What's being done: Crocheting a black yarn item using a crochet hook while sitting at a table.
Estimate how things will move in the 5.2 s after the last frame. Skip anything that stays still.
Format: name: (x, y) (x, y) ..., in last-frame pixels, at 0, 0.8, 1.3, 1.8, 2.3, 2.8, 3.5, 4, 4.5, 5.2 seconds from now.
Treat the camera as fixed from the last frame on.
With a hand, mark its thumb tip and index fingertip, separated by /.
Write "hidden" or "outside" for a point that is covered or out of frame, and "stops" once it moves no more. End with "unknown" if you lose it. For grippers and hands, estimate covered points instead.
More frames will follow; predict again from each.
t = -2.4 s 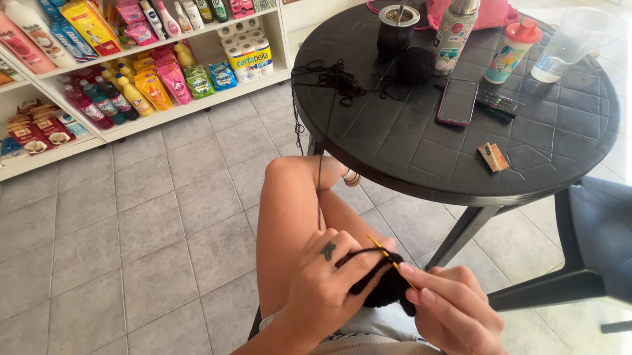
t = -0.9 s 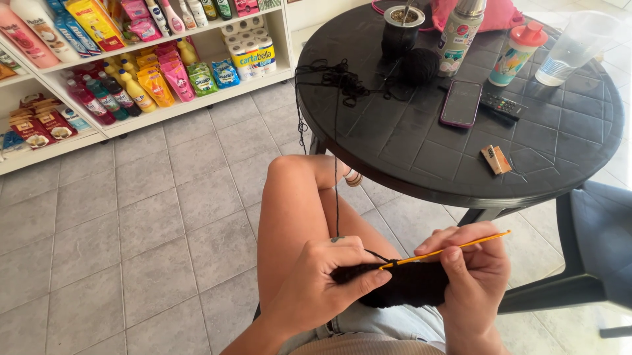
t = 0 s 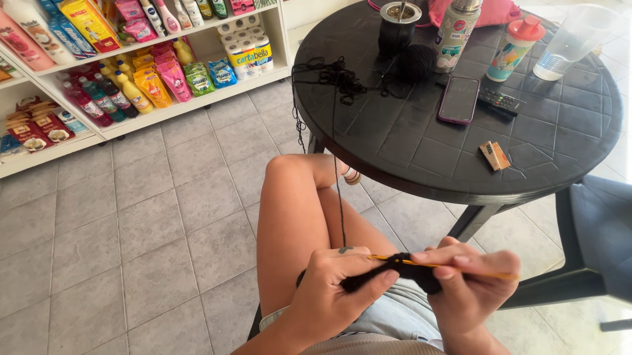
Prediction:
orange crochet hook: (442, 267) (426, 278) (453, 266) (459, 259) (453, 261) (402, 281) (441, 256) (407, 282) (451, 257) (428, 244)
black crochet piece: (390, 272) (394, 284) (401, 290) (396, 296) (397, 286) (380, 279) (400, 285) (380, 283) (395, 294) (396, 286)
left hand: (394, 273)/(401, 270) (379, 249)/(371, 252) (396, 291)/(406, 275) (391, 302)/(407, 295) (390, 271)/(386, 269) (389, 259)/(375, 263) (387, 274)/(398, 258) (368, 271)/(385, 262) (392, 300)/(395, 293) (386, 270)/(390, 259)
right hand: (443, 266)/(464, 267) (439, 290)/(428, 275) (462, 264)/(472, 262) (473, 251)/(474, 250) (460, 257)/(471, 256) (401, 284)/(425, 314) (454, 252)/(459, 251) (413, 301)/(425, 309) (464, 251)/(465, 250) (437, 238)/(440, 237)

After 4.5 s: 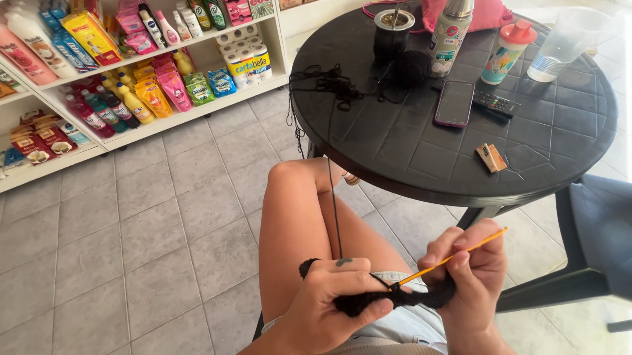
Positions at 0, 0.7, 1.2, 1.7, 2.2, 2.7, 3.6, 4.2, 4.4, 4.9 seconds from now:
orange crochet hook: (448, 259) (426, 248) (440, 287) (435, 278) (447, 263) (403, 283) (440, 255) (425, 243) (432, 239) (455, 265)
black crochet piece: (393, 298) (395, 290) (388, 284) (391, 281) (403, 296) (388, 284) (395, 310) (403, 286) stops
left hand: (391, 303)/(393, 296) (384, 274)/(388, 263) (385, 264)/(376, 257) (391, 280)/(396, 277) (388, 283)/(398, 277) (389, 262)/(379, 264) (390, 311)/(393, 312) (380, 269)/(389, 268) (377, 265)/(389, 263) (378, 261)/(388, 255)
right hand: (460, 253)/(462, 252) (434, 241)/(437, 241) (448, 282)/(481, 292) (437, 282)/(457, 277) (455, 261)/(462, 258) (405, 300)/(430, 302) (448, 242)/(451, 241) (430, 237)/(425, 244) (438, 231)/(439, 235) (454, 257)/(461, 258)

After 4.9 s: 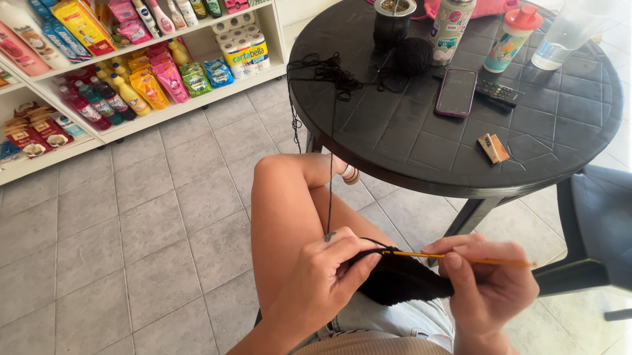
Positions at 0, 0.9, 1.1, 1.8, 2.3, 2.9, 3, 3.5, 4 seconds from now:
orange crochet hook: (454, 258) (462, 273) (461, 255) (422, 275) (450, 262) (434, 252) (433, 248) (461, 276) (407, 273)
black crochet piece: (399, 279) (395, 281) (404, 287) (387, 276) (390, 296) (394, 293) (399, 288) (399, 283) (384, 276)
left hand: (375, 256)/(386, 249) (378, 268)/(376, 284) (381, 266)/(406, 262) (385, 268)/(399, 239) (386, 298)/(375, 306) (387, 288)/(390, 290) (388, 279)/(387, 280) (384, 261)/(381, 255) (383, 261)/(396, 245)
right hand: (453, 251)/(461, 252) (462, 272)/(482, 272) (468, 250)/(471, 247) (426, 282)/(430, 276) (458, 264)/(463, 258) (446, 243)/(447, 244) (445, 242)/(447, 243) (457, 273)/(472, 270) (402, 278)/(412, 288)

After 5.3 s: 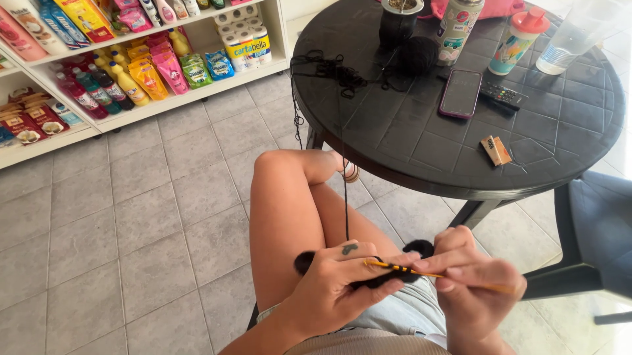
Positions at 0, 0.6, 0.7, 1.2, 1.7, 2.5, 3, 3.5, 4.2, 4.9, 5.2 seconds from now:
orange crochet hook: (439, 277) (450, 256) (450, 255) (449, 253) (448, 296) (461, 272) (437, 274) (430, 285) (434, 256) (469, 266) (448, 290)
black crochet piece: (383, 273) (393, 301) (391, 301) (404, 283) (396, 267) (395, 276) (399, 272) (394, 278) (402, 298) (411, 290) (402, 283)
left hand: (401, 284)/(412, 255) (387, 300)/(382, 304) (385, 301)/(380, 305) (396, 282)/(396, 264) (396, 266)/(388, 252) (381, 268)/(396, 258) (388, 257)/(393, 242) (394, 287)/(408, 259) (390, 298)/(393, 294) (380, 270)/(387, 268) (380, 261)/(385, 258)
right hand: (440, 287)/(447, 281) (459, 254)/(462, 250) (459, 255)/(462, 251) (461, 251)/(464, 248) (455, 301)/(457, 296) (460, 278)/(474, 274) (450, 282)/(458, 270) (436, 297)/(443, 292) (442, 247)/(448, 247) (478, 266)/(483, 261) (454, 296)/(458, 290)

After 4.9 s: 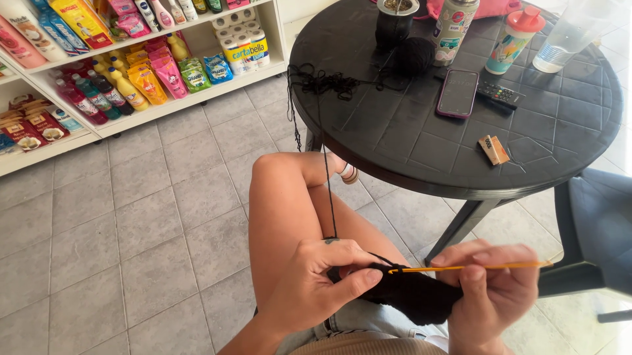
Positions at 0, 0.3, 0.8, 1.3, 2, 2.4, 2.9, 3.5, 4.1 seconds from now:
orange crochet hook: (468, 267) (447, 291) (418, 282) (462, 271) (427, 285) (455, 269) (458, 258) (469, 285) (415, 283)
black crochet piece: (410, 292) (401, 285) (389, 282) (407, 297) (397, 292) (406, 302) (404, 305) (406, 295) (385, 279)
left hand: (378, 272)/(386, 270) (378, 263)/(383, 260) (384, 269)/(399, 255) (379, 273)/(388, 275) (387, 279)/(401, 261) (388, 295)/(389, 294) (385, 294)/(392, 296) (392, 274)/(383, 267) (390, 267)/(398, 252)
right hand: (477, 267)/(482, 262) (454, 297)/(457, 291) (419, 290)/(426, 286) (476, 267)/(481, 266) (439, 296)/(437, 291) (467, 267)/(471, 262) (472, 251)/(469, 252) (473, 286)/(479, 278) (423, 295)/(425, 288)

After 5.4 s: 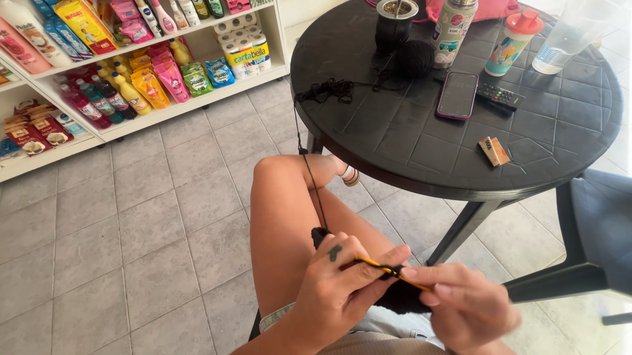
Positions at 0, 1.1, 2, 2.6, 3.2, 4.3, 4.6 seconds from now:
orange crochet hook: (419, 286) (438, 257) (411, 300) (450, 270) (441, 265) (451, 265) (432, 254)
black crochet piece: (395, 291) (403, 296) (393, 270) (391, 267) (400, 287) (389, 299) (391, 299)
left hand: (389, 269)/(402, 249) (389, 284)/(387, 282) (375, 256)/(385, 234) (387, 266)/(370, 290) (394, 270)/(401, 259) (380, 301)/(372, 309) (383, 291)/(382, 293)
right hand: (428, 294)/(431, 288) (449, 253)/(451, 252) (414, 308)/(421, 310) (458, 274)/(472, 271) (448, 265)/(450, 263) (461, 267)/(462, 261) (442, 246)/(446, 246)

